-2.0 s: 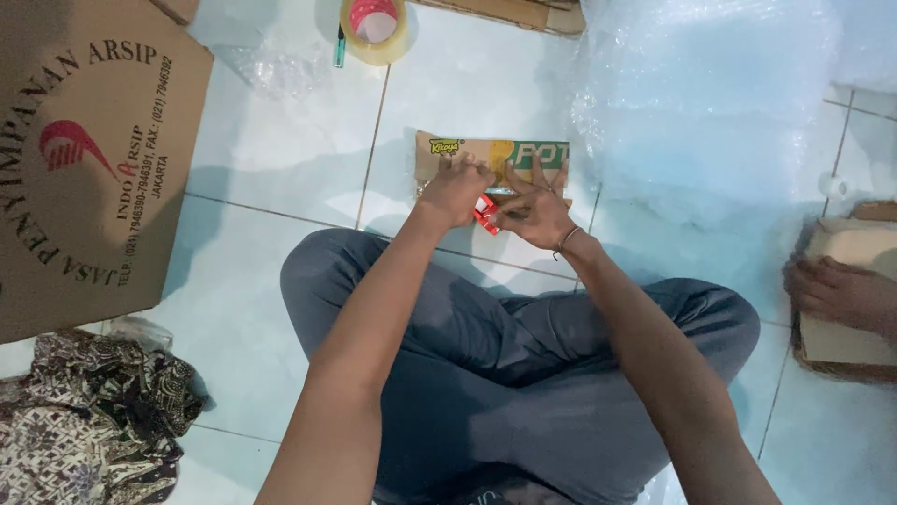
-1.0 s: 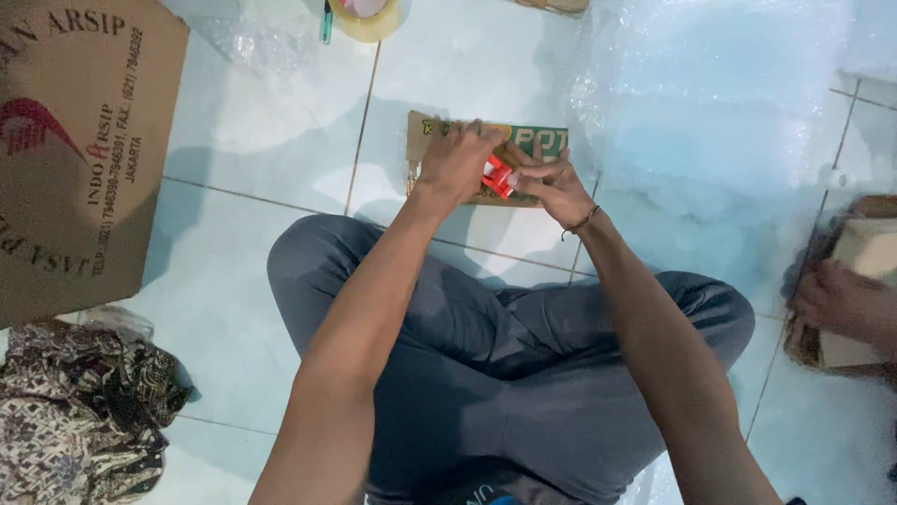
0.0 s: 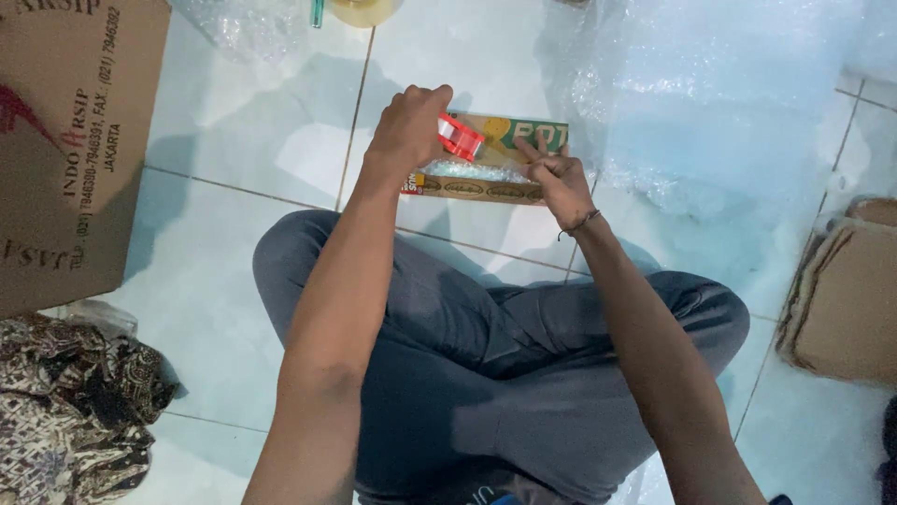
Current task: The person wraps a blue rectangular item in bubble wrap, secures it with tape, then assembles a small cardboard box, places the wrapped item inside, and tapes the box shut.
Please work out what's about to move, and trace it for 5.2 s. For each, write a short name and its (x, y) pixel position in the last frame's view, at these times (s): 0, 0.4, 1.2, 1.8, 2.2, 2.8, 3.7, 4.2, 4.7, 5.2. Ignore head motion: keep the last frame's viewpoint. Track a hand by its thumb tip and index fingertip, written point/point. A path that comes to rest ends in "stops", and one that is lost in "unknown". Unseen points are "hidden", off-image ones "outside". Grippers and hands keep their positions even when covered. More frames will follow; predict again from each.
red tape dispenser: (457, 136) (465, 131) (394, 70) (290, 155) stops
left hand: (432, 150)/(439, 114) (446, 154)/(447, 119) (356, 95)/(369, 67) (281, 161)/(274, 87) (539, 170)/(547, 161) (529, 198)/(525, 167) (484, 166)/(470, 177) (489, 163)/(478, 168) (463, 151)/(453, 147) (495, 210)/(480, 194)
right hand: (527, 171)/(516, 182) (513, 168)/(528, 190) (529, 155)/(516, 143) (539, 138)/(540, 175) (550, 146)/(557, 184) (553, 145)/(553, 184) (519, 170)/(521, 190) (518, 171)/(514, 189) (506, 187)/(511, 169) (516, 190)/(515, 181)

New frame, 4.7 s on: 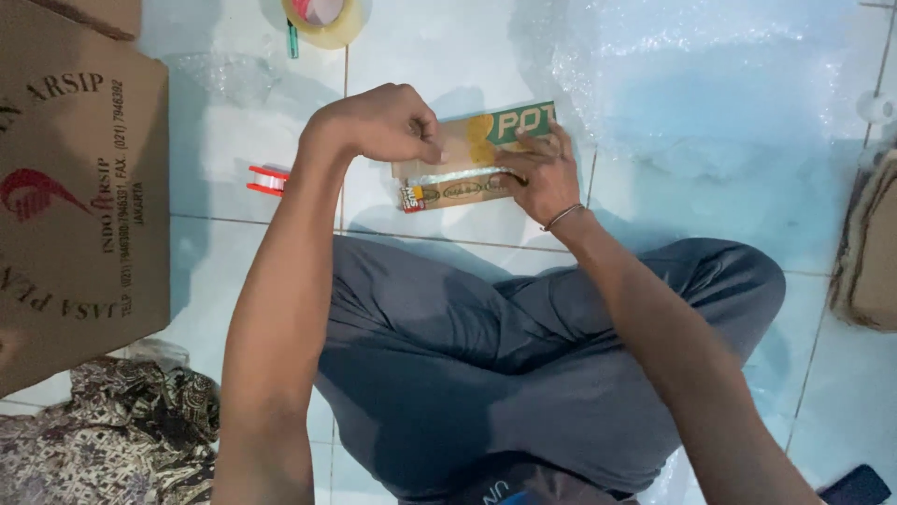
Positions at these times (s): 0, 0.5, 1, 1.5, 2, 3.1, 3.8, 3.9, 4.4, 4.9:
left hand: (431, 159)/(424, 155) (478, 210)/(460, 197) (483, 210)/(472, 191) (482, 200)/(479, 188) (475, 190)/(474, 150) (465, 162)/(473, 145) (470, 168)/(473, 139) (467, 156)/(470, 133) (472, 152)/(473, 134) (477, 143)/(470, 133)
right hand: (497, 181)/(499, 162) (506, 183)/(505, 173) (502, 184)/(503, 170) (500, 185)/(503, 172) (499, 185)/(504, 175) (498, 187)/(502, 176) (483, 200)/(499, 174) stops

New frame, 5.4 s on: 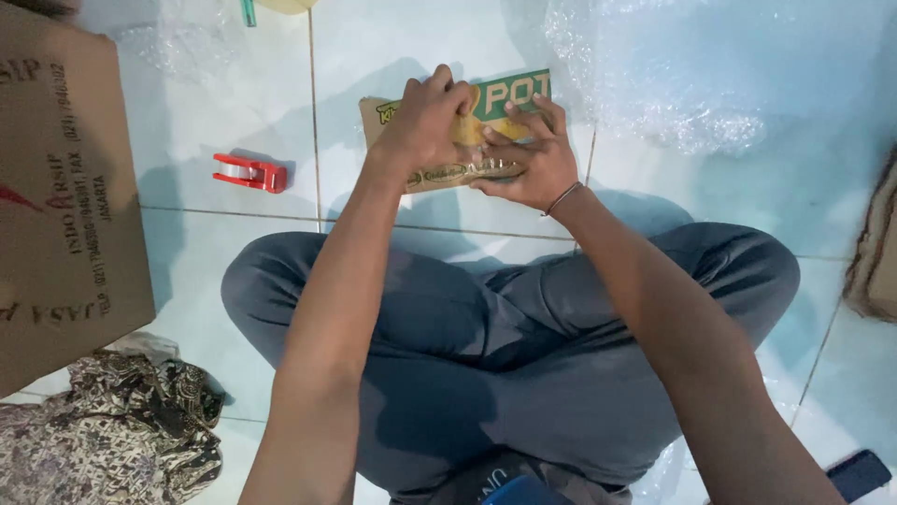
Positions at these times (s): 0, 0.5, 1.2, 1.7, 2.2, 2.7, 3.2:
small printed cardboard box: (460, 133) (458, 133) (468, 133) (465, 154) (434, 145) (413, 134) (430, 121)
left hand: (467, 159)/(461, 113) (460, 143)/(459, 121) (481, 169)/(474, 122) (476, 158)/(463, 127) (421, 77)/(411, 59) (214, 6)/(246, 32) (279, 11)/(294, 39)
right hand: (478, 180)/(486, 144) (475, 180)/(484, 143) (506, 206)/(515, 215) (526, 193)/(512, 194) (461, 74)/(470, 73) (438, 187)/(426, 100) (430, 164)/(466, 91)

